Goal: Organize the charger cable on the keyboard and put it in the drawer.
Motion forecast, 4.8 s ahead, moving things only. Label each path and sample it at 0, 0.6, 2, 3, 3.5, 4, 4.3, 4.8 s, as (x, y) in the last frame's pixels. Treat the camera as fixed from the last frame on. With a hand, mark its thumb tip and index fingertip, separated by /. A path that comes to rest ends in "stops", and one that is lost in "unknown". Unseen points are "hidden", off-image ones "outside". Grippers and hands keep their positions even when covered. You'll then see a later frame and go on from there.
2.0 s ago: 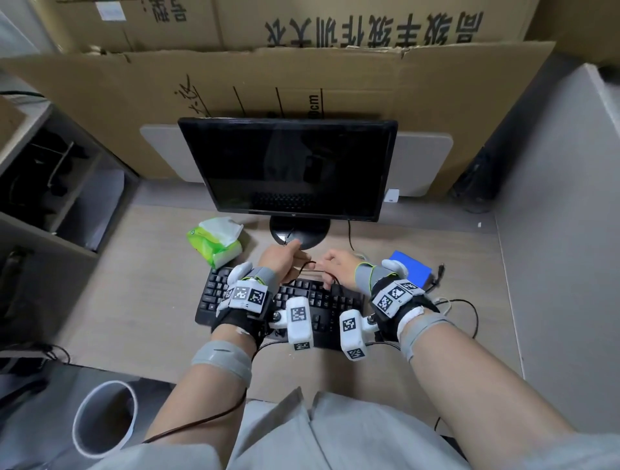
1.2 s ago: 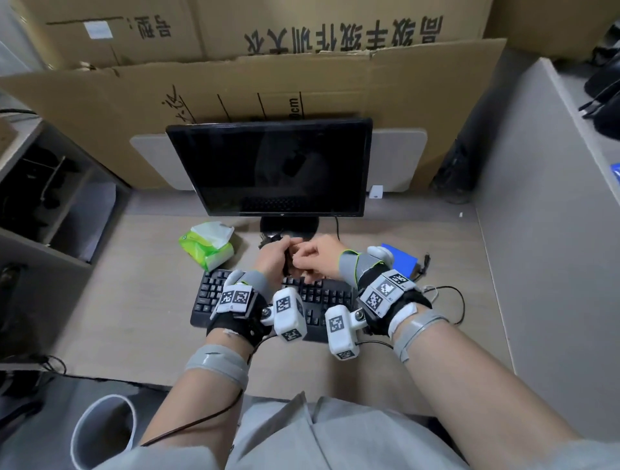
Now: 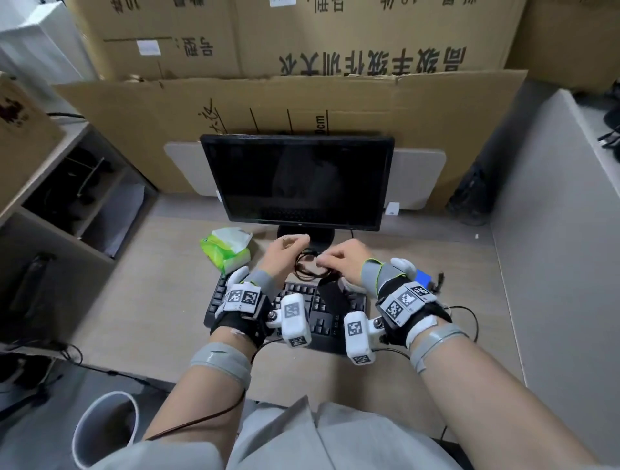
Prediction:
black charger with cable: (329, 291) (341, 268) (336, 288) (357, 318) (360, 302) (329, 289) (324, 289) (320, 284)
white zip tie: hidden hidden hidden (435, 324) (413, 256) (351, 262) (351, 226) (325, 238)
left hand: (309, 241)/(309, 243) (323, 236)/(323, 243) (331, 233)/(337, 249) (363, 282)/(371, 293) (372, 266)/(374, 263) (330, 248)/(332, 255) (320, 246)/(327, 253) (319, 237)/(327, 252)
right hand: (316, 261)/(318, 270) (330, 240)/(336, 253) (334, 228)/(328, 238) (434, 327)/(442, 339) (422, 274)/(418, 279) (357, 264)/(359, 264) (361, 227)/(337, 239) (335, 244)/(341, 257)

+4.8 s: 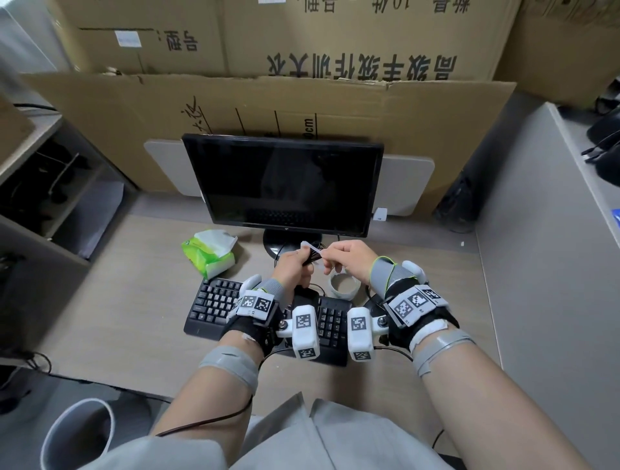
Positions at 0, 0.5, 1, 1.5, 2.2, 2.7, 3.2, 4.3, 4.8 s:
black charger with cable: (305, 294) (305, 296) (307, 297) (301, 305) (308, 298) (293, 292) (256, 279) (323, 269) (331, 263)
white zip tie: (312, 247) (310, 250) (312, 249) (325, 261) (307, 248) (295, 258) (213, 219) hidden hidden
left hand: (305, 245)/(314, 261) (305, 248)/(309, 262) (308, 250)/(309, 261) (321, 256)/(324, 271) (308, 249)/(307, 261) (279, 243)/(284, 256) (225, 245)/(228, 245) (334, 277)/(327, 285) (342, 267)/(336, 277)
right hand: (322, 253)/(327, 267) (321, 255)/(324, 268) (324, 255)/(326, 270) (319, 245)/(324, 250) (310, 235)/(313, 243) (305, 235)/(305, 242) (251, 290)/(255, 282) (376, 286)/(400, 277) (389, 293)/(404, 279)

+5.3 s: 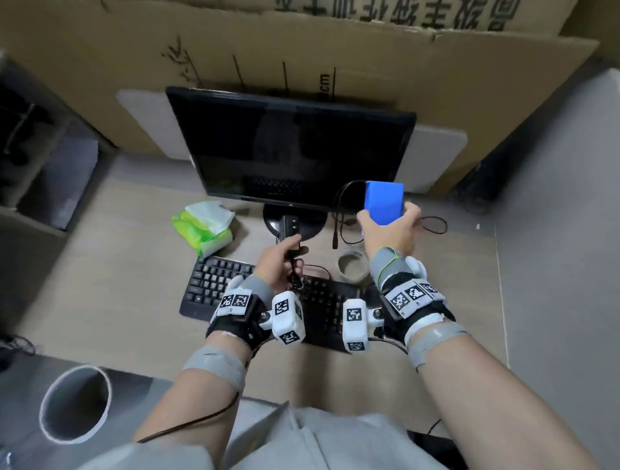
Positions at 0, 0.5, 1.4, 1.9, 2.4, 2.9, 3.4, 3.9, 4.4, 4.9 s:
black charger with cable: (289, 231) (109, 236) outside outside outside outside (5, 199) (3, 194) outside outside
blue battery pack with cord: (384, 202) (146, 215) outside (1, 239) outside stops
left hand: (302, 238)/(307, 249) (132, 238)/(140, 250) outside/(5, 301) (1, 275)/(3, 278) outside/(22, 247) (17, 209)/(26, 216) (25, 199)/(35, 203) (33, 196)/(47, 202) (16, 208)/(19, 201) (19, 232)/(32, 231)
right hand: (365, 212)/(398, 207) (168, 220)/(203, 206) (20, 270)/(51, 271) (37, 257)/(63, 240) (1, 245)/(8, 258) (33, 207)/(39, 197) (35, 200)/(28, 193) outside/(37, 193) outside/(4, 175) (17, 168)/(31, 162)

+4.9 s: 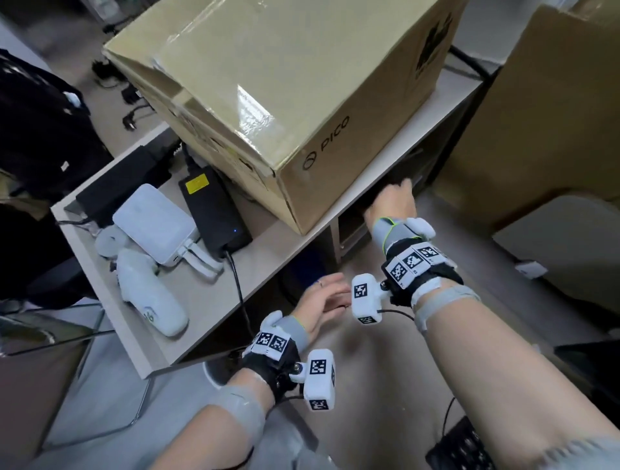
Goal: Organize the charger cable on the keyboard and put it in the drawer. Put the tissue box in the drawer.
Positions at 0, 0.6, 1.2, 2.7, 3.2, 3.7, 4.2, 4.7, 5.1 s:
black charger with cable: (377, 215) (374, 192) stops
green tissue pack: (525, 377) (525, 377) (525, 377) (525, 377) (478, 347) (332, 317) (301, 304) (269, 300) (262, 297)
left hand: (346, 286)/(347, 279) (342, 294)/(342, 287) (310, 315)/(309, 308) (316, 326)/(316, 322) (390, 357)/(383, 351) (316, 337)/(316, 325) (277, 318)/(279, 332) (272, 327)/(275, 325) (286, 323)/(278, 327)
right hand: (376, 208)/(385, 201) (371, 219)/(374, 200) (338, 291)/(340, 283) (370, 305)/(369, 285) (461, 371)/(472, 367) (347, 332)/(343, 316) (302, 317)/(324, 297) (279, 306)/(288, 304) (306, 329)/(316, 309)

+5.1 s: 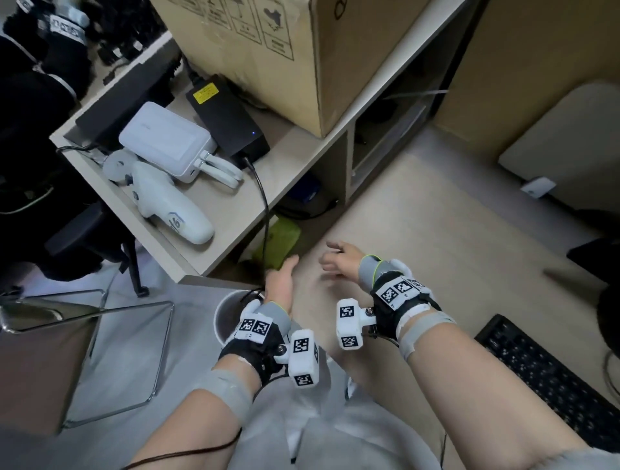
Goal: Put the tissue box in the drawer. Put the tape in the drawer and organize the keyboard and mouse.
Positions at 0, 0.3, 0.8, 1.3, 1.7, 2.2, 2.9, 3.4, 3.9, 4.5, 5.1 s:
roll of clear tape: hidden outside outside outside outside (477, 315) (401, 246) hidden hidden (365, 156) (365, 156)
black keyboard: (552, 383) (552, 383) (552, 383) (552, 383) (552, 383) (552, 383) (552, 383) (552, 383) (552, 383) (545, 414) (550, 409)
left hand: (301, 253)/(291, 265) (379, 272)/(377, 260) (613, 383)/(609, 387) outside outside (495, 323)/(489, 326) (343, 264)/(344, 269) (347, 198)/(350, 202) (377, 215)/(373, 208) (528, 363)/(497, 337) (536, 364)/(487, 333)
right hand: (320, 261)/(327, 245) (409, 283)/(409, 270) outside outside outside (524, 352)/(505, 350) (408, 259)/(409, 272) (370, 169)/(374, 166) (413, 208)/(411, 201) (617, 426)/(619, 412) outside

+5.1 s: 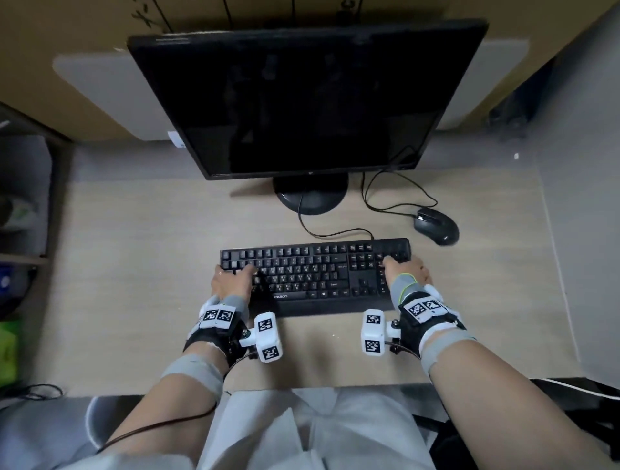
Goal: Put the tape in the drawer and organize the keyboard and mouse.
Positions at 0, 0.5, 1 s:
black keyboard: (316, 277) (324, 272) (326, 270)
left hand: (254, 265)/(226, 269) (301, 237)/(276, 233) (347, 233)/(322, 228)
right hand: (388, 261)/(414, 263) (412, 241)/(445, 234) (443, 234)/(458, 226)

